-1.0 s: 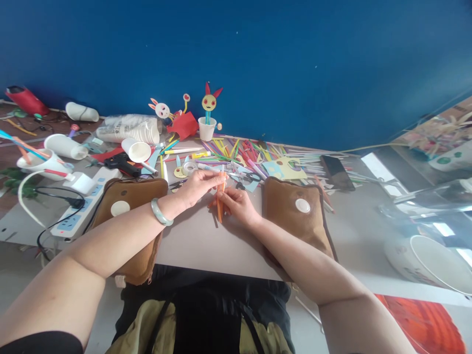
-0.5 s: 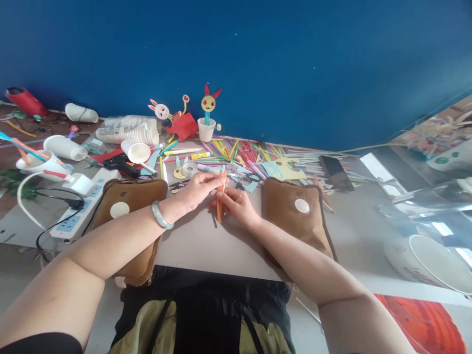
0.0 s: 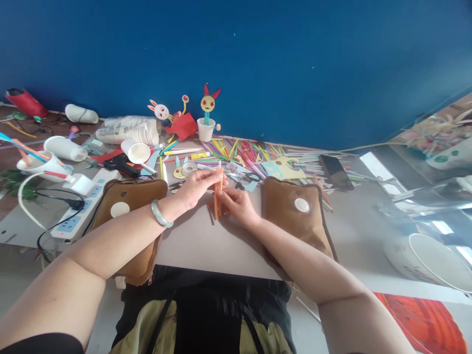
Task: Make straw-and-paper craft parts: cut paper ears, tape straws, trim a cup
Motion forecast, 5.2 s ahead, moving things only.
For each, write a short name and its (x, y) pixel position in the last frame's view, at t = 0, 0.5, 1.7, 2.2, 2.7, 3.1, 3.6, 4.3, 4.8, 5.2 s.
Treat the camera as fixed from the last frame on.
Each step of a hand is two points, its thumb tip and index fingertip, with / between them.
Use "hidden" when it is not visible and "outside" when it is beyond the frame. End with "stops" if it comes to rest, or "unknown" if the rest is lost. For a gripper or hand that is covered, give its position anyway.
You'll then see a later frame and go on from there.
bunch of orange straws: (218, 198) (218, 197) (215, 195) (216, 194) (216, 194) (218, 197) (217, 199) (215, 198) (219, 209) (217, 212)
left hand: (225, 173)/(226, 179) (227, 173)/(227, 178) (223, 171)/(224, 176) (223, 170)/(224, 175) (224, 171)/(225, 177) (224, 174)/(228, 180) (225, 175)/(230, 178) (223, 172)/(226, 180) (236, 190)/(237, 198) (237, 190)/(237, 199)
right hand: (217, 190)/(216, 205) (217, 190)/(217, 206) (215, 190)/(215, 203) (211, 199)/(209, 206) (213, 195)/(211, 206) (214, 192)/(212, 204) (214, 193)/(211, 204) (223, 185)/(226, 192) (229, 184)/(233, 188) (228, 183)/(233, 190)

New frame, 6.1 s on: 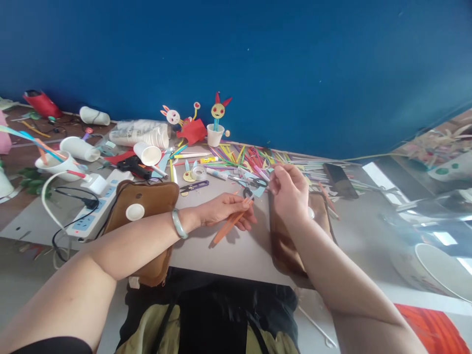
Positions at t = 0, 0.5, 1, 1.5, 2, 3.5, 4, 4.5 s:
bunch of orange straws: (230, 222) (224, 213) (224, 211) (223, 210) (227, 221) (215, 191) (219, 194) (217, 199)
roll of clear tape: (198, 172) (198, 169) (219, 144) (250, 175) hidden (240, 176) hidden hidden
left hand: (255, 204)/(251, 215) (246, 192)/(240, 205) (239, 190)/(239, 199) (242, 186)/(239, 196) (253, 209)/(246, 222) (226, 165)/(224, 175) (230, 172)/(227, 179) (232, 175)/(229, 181)
right hand: (274, 165)/(272, 170) (206, 174)/(204, 172) (221, 151)/(224, 152) (249, 180)/(251, 182) (219, 180)/(224, 180) (238, 180)/(240, 183) unknown

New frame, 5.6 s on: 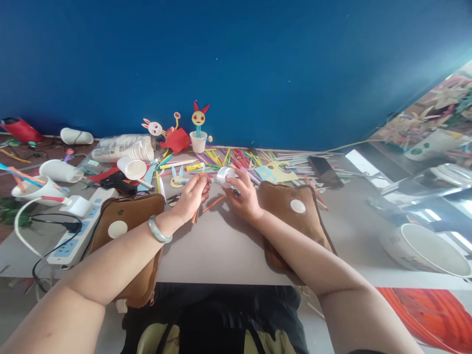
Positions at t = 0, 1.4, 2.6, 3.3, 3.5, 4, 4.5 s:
roll of clear tape: (226, 176) (222, 186) (225, 189) (225, 188) (225, 189) (224, 192) (222, 192)
left hand: (210, 173)/(209, 183) (217, 190)/(222, 193) (217, 193)/(225, 195) (217, 194)/(225, 196) (219, 193)/(225, 197) (224, 196)/(219, 198) (221, 196)/(218, 197)

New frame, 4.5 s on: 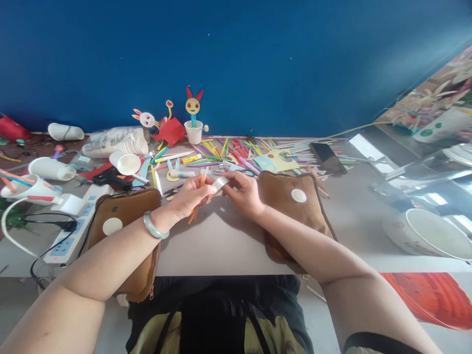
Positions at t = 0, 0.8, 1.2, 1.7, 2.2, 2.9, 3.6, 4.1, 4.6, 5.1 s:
roll of clear tape: (219, 184) (219, 184) (221, 182) (226, 189) (227, 195) (224, 189) (222, 184) (223, 187) (224, 187) (224, 192)
right hand: (223, 183)/(219, 180) (224, 183)/(221, 180) (220, 180)/(223, 178) (228, 191)/(228, 185) (233, 195)/(232, 190) (224, 195)/(224, 187) (219, 187)/(220, 190) (223, 187)/(221, 185) (222, 188)/(220, 182) (223, 188)/(224, 185)

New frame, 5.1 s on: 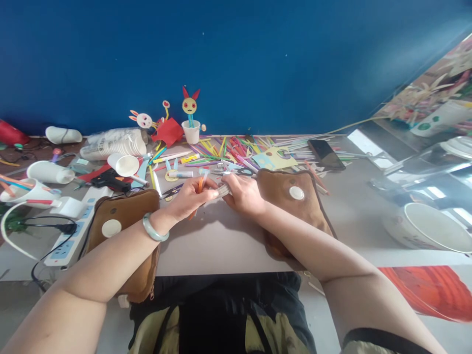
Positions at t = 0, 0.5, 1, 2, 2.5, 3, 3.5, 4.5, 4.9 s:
right hand: (221, 187)/(222, 184) (219, 188)/(219, 189) (219, 188)/(222, 186) (218, 189)/(222, 188) (223, 193)/(222, 184) (227, 191)/(229, 195) (230, 193)/(228, 194) (230, 194)/(228, 194) (228, 196)/(225, 188)

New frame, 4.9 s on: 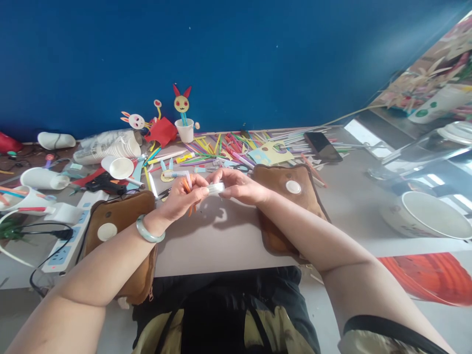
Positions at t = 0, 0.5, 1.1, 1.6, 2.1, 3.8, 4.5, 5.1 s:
bunch of orange straws: (190, 193) (191, 192) (190, 193) (189, 193) (189, 195) (188, 206) (187, 189) (201, 191)
roll of clear tape: (215, 188) (217, 191) (217, 191) (214, 184) (213, 182) hidden (204, 168) (212, 177)
left hand: (209, 188)/(206, 193) (215, 193)/(210, 196) (210, 189)/(207, 196) (211, 188)/(212, 188) (209, 185)/(209, 187) (197, 175)/(182, 181) (201, 171)/(201, 176) (212, 189)/(212, 180)
right hand: (222, 194)/(218, 186) (219, 197)/(219, 190) (222, 196)/(220, 190) (215, 186)/(216, 180) (213, 185)/(215, 176) outside/(35, 157) (210, 169)/(212, 156) (213, 186)/(220, 175)

